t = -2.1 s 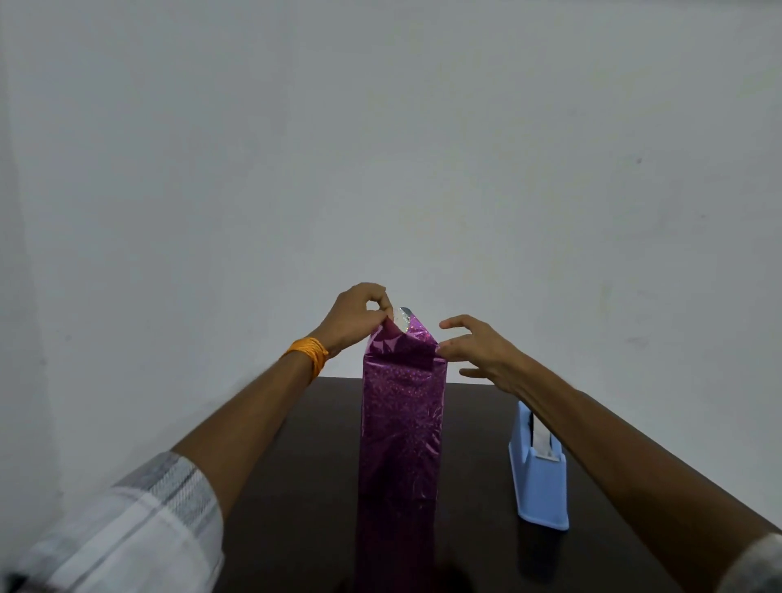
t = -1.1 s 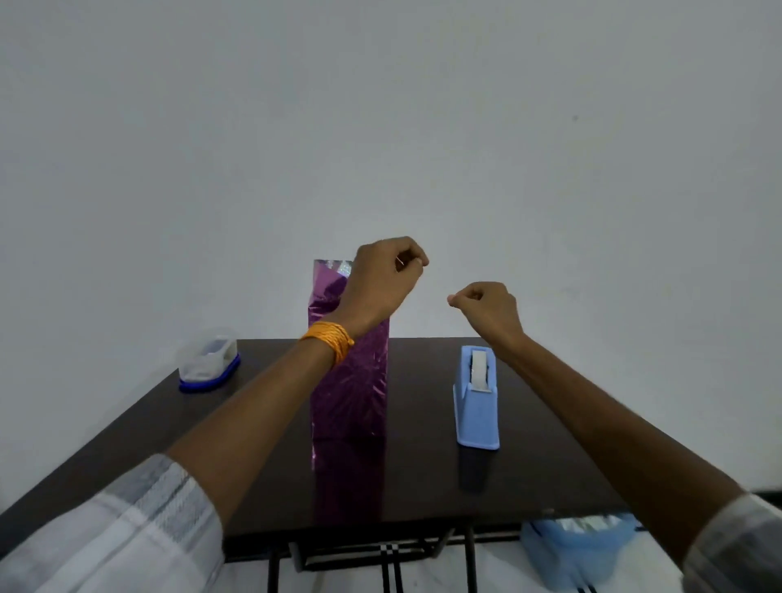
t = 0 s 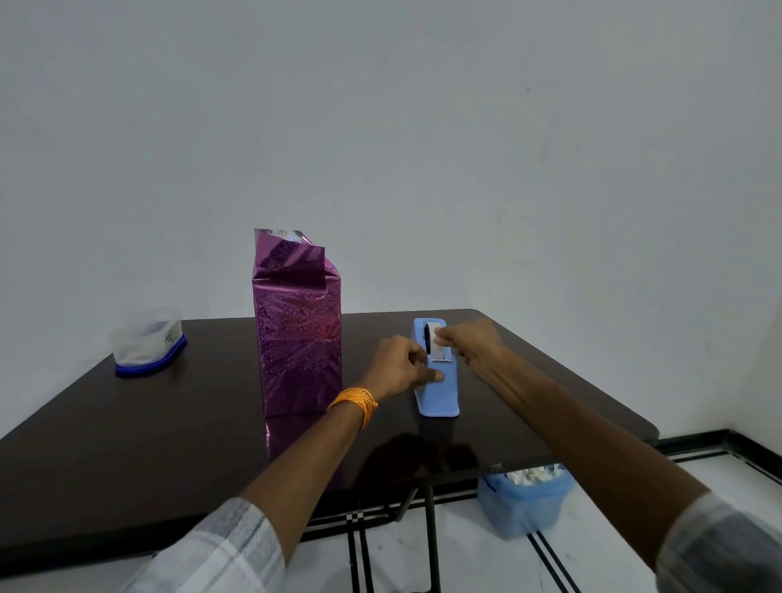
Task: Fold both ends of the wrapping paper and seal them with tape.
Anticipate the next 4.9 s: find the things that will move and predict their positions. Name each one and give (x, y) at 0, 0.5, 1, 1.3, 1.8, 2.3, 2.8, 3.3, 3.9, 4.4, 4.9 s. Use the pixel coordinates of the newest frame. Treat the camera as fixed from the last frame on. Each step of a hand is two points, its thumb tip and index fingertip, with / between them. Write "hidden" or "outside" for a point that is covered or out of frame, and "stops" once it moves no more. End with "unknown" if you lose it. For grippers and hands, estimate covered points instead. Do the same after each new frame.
piece of clear tape: hidden hidden (440, 365) (440, 366) (434, 331) (360, 216) (331, 229) (300, 210) (346, 233) (325, 231) (324, 233)
left hand: (440, 379)/(424, 372) (443, 380)/(423, 377) (436, 387)/(423, 374) (435, 388)/(426, 363) (395, 323)/(412, 309) (204, 201)/(220, 187) (274, 269)/(269, 250) (274, 269)/(275, 260) (289, 269)/(289, 264) (293, 273)/(296, 265) (293, 270)/(296, 269)
right hand: (435, 337)/(442, 342) (440, 364)/(444, 371) (446, 378)/(453, 387) (445, 377)/(455, 386) (436, 341)/(435, 337) (374, 239)/(360, 219) (331, 263)/(329, 231) (273, 258)/(297, 206) (325, 267)/(343, 234) (318, 274)/(323, 230) (318, 272)/(323, 230)

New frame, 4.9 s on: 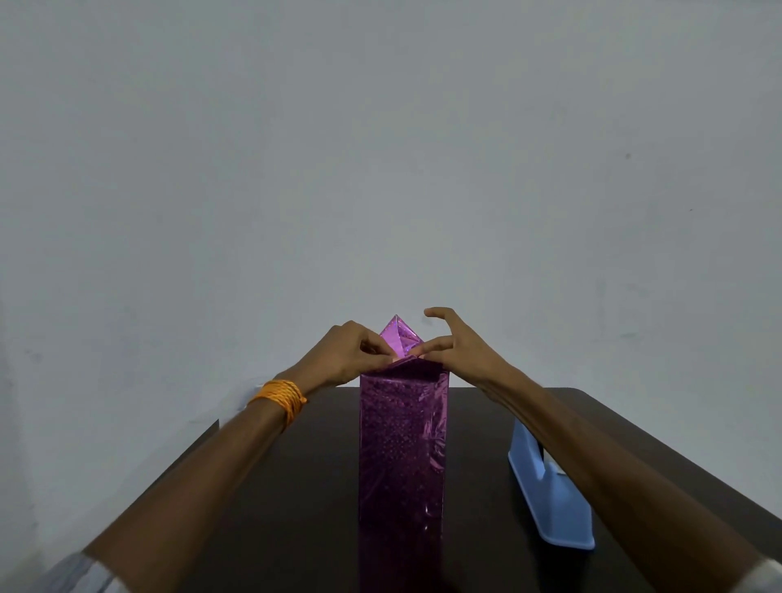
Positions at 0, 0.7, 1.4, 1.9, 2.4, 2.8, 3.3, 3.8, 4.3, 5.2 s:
piece of clear tape: (426, 318) (428, 320) (428, 317) (435, 317) (425, 328) (422, 341) (405, 352) (404, 361) (399, 358) hidden
left hand: (397, 357)/(398, 355) (398, 360)/(405, 357) (399, 363)/(406, 361) (397, 362)/(402, 358) (399, 362)/(403, 357) (400, 362)/(404, 357) (398, 361)/(401, 359) (396, 363)/(400, 358) (395, 362)/(398, 359) (372, 330)/(395, 341)
right hand: (420, 359)/(424, 314) (423, 362)/(425, 316) (421, 363)/(424, 313) (435, 307)/(439, 316) (430, 325)/(429, 326) (421, 339)/(407, 316) (404, 350)/(384, 295) (406, 359)/(378, 315) (395, 351)/(418, 323) (422, 364)/(423, 350)

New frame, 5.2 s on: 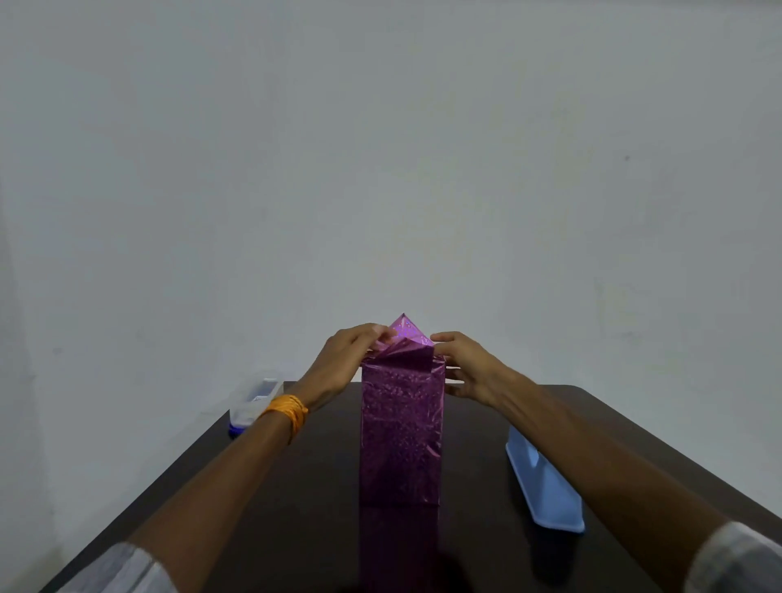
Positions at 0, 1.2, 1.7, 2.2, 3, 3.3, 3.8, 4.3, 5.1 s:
left hand: (376, 325)/(398, 336) (420, 314)/(418, 319) (420, 306)/(417, 319) (417, 303)/(413, 322) (421, 316)/(422, 320) (420, 317)/(417, 319) (416, 345)/(408, 347) (415, 347)/(399, 339) (409, 338)/(395, 337)
right hand: (424, 358)/(425, 344) (432, 345)/(430, 350) (425, 339)/(429, 329) (424, 335)/(419, 337) (438, 352)/(429, 350) (441, 368)/(444, 339) (445, 369)/(445, 335) (430, 373)/(426, 354) (428, 357)/(418, 356)

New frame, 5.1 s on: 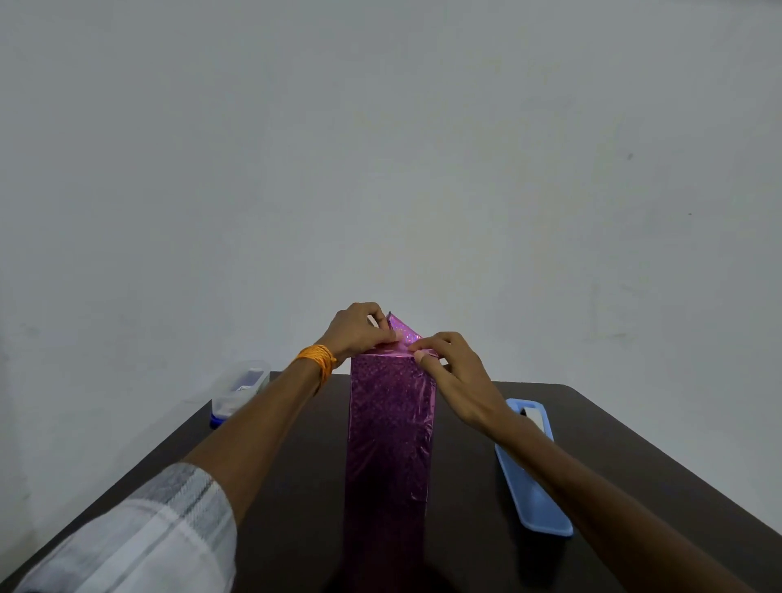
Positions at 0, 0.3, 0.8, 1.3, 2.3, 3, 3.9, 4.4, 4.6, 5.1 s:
box wrapped in shiny purple paper: (391, 421) (393, 423) (394, 423) (395, 427) (390, 429) (391, 429) (391, 431) (386, 436) stops
piece of clear tape: hidden hidden hidden hidden hidden (548, 475) (531, 448) (453, 364) (427, 338) (411, 350)
left hand: (401, 332)/(386, 330) (388, 317)/(390, 316) (401, 340)/(402, 342) (402, 339)/(399, 347) (399, 335)/(396, 344) (399, 337)/(393, 349) (400, 342)/(392, 357) (400, 347)/(397, 351) stops
right hand: (419, 352)/(409, 351) (418, 352)/(409, 352) (428, 343)/(417, 336) (558, 431)/(582, 445) (545, 431)/(548, 438) (539, 466)/(548, 469) (532, 438)/(534, 441) (450, 359)/(447, 303) (425, 336)/(417, 288) (417, 349)/(399, 310)

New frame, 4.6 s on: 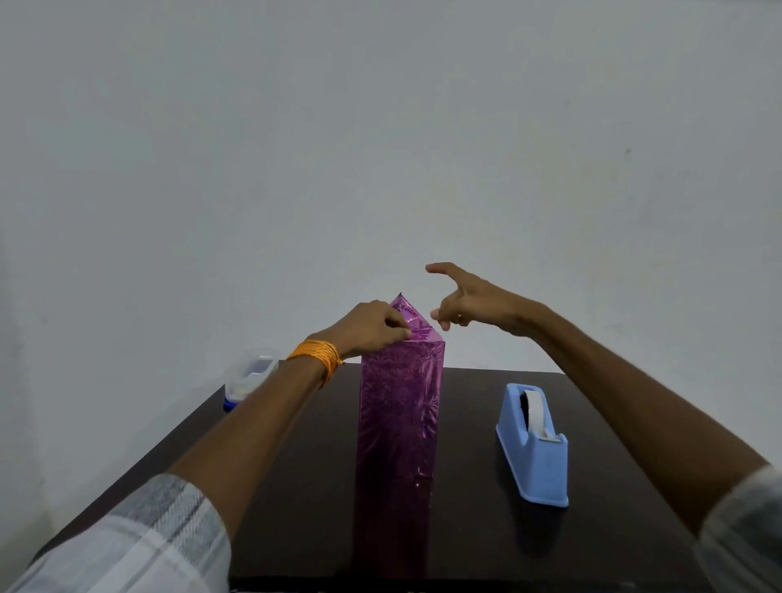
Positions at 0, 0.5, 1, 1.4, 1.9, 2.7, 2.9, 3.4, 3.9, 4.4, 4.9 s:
box wrapped in shiny purple paper: (400, 406) (396, 404) (393, 402) (395, 399) (397, 400) (429, 413) stops
piece of clear tape: (435, 319) (418, 331) (416, 332) (415, 330) (412, 329) hidden hidden hidden hidden hidden hidden
piece of clear tape: hidden hidden hidden hidden hidden hidden hidden hidden hidden (546, 456) (535, 423)
left hand: (412, 329)/(410, 331) (412, 331)/(410, 333) (413, 329)/(410, 330) (412, 328)/(409, 332) (408, 326)/(408, 329) (435, 305)/(437, 292) (487, 343)/(496, 339) (546, 458)/(526, 440) (545, 460)/(525, 446) (541, 463)/(525, 443) (512, 378)/(515, 399)
right hand: (433, 316)/(425, 272) (425, 330)/(406, 294) (416, 330)/(420, 299) (416, 321)/(429, 308) (415, 332)/(418, 337) (547, 397)/(563, 415) (556, 421)/(571, 444) (546, 425)/(548, 426) (550, 431)/(555, 439) (554, 463)/(561, 478) (553, 410)/(536, 424)

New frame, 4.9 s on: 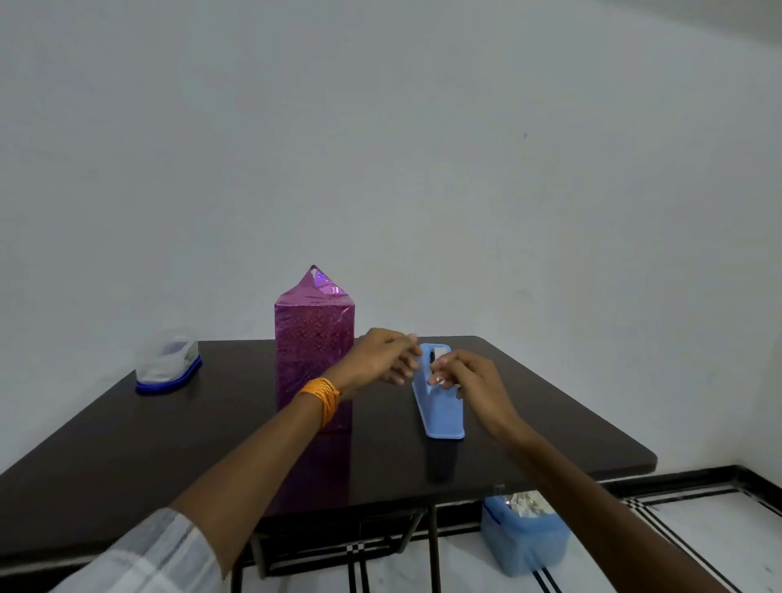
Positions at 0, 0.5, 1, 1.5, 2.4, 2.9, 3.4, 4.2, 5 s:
piece of clear tape: (434, 374) (377, 332) (300, 276) (302, 287) (295, 301) (305, 302) hidden hidden hidden
left hand: (415, 338)/(419, 357) (376, 327)/(379, 329) (299, 267)/(296, 266) (303, 279)/(299, 280) (291, 300)/(289, 296) (308, 303)/(302, 305) (289, 297)/(288, 310) (290, 323)/(280, 322) (309, 297)/(315, 298)
right hand: (448, 363)/(434, 375) (401, 309)/(375, 338) (341, 296)/(354, 289) (331, 299)/(339, 292) (331, 299)/(335, 296) (331, 300)/(335, 299) (345, 287)/(356, 286) (292, 331)/(329, 287) (326, 294)/(330, 301)

